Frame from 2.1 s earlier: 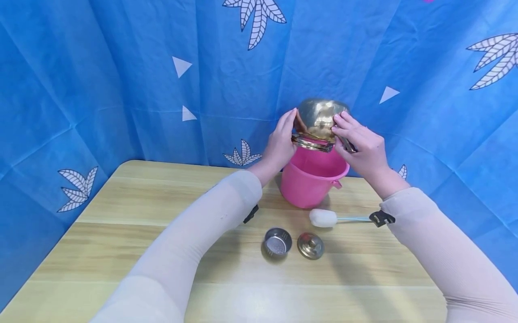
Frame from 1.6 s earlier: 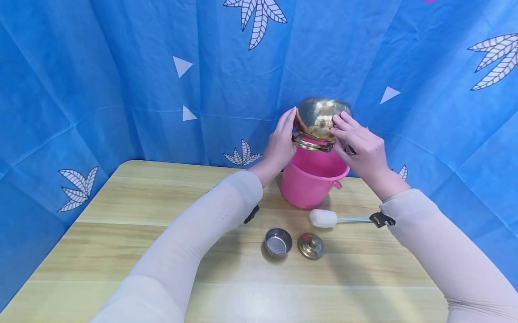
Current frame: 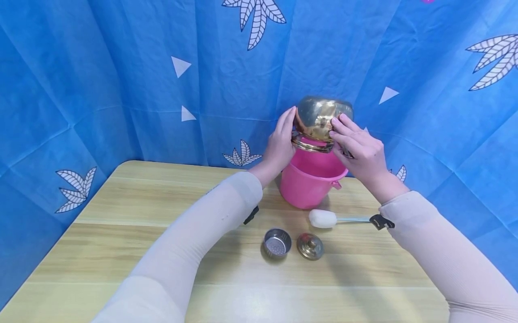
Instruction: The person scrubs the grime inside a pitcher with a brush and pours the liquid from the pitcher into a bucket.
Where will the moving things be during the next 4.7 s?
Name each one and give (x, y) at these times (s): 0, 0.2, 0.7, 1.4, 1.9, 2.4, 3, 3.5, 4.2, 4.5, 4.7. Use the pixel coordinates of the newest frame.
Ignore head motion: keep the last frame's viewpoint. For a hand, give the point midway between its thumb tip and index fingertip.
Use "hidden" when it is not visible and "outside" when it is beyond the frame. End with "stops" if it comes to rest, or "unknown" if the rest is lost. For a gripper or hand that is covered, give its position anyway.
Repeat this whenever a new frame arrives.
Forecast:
gold metal teapot pitcher: (321, 121) (320, 121) (321, 121) (321, 122) (320, 125) (317, 127) (316, 130) (316, 134) (314, 140) (313, 143) (312, 145)
left hand: (290, 124) (289, 123) (289, 123) (290, 125) (290, 127) (290, 130) (292, 131) (296, 133) (297, 137) stops

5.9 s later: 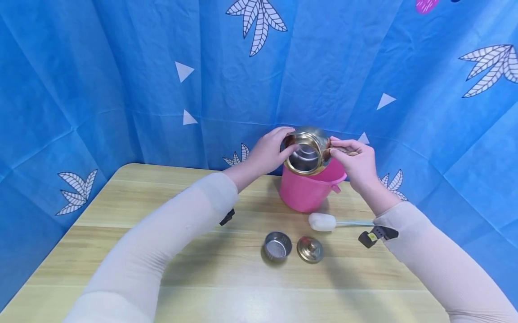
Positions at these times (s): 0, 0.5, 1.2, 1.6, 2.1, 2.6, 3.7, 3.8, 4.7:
gold metal teapot pitcher: (308, 150) (300, 152) (286, 158) (275, 164) (264, 172) (253, 182) (240, 196) (238, 197) (231, 205)
left hand: (294, 138) (288, 139) (272, 144) (262, 151) (252, 159) (241, 168) (227, 181) (227, 183) (218, 192)
right hand: (327, 144) (321, 145) (305, 150) (296, 156) (286, 164) (274, 174) (259, 187) (258, 187) (249, 195)

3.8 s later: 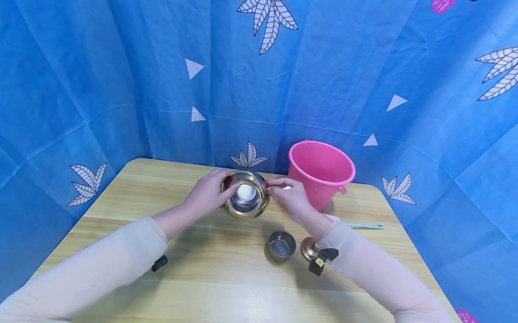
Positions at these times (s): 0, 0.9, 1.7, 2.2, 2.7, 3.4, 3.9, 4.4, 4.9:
gold metal teapot pitcher: (245, 195) (237, 202) (229, 209) (227, 211) stops
left hand: (234, 181) (225, 190) (219, 197) (217, 198) (214, 197) (210, 196) stops
right hand: (265, 186) (256, 194) (249, 200) (247, 202) stops

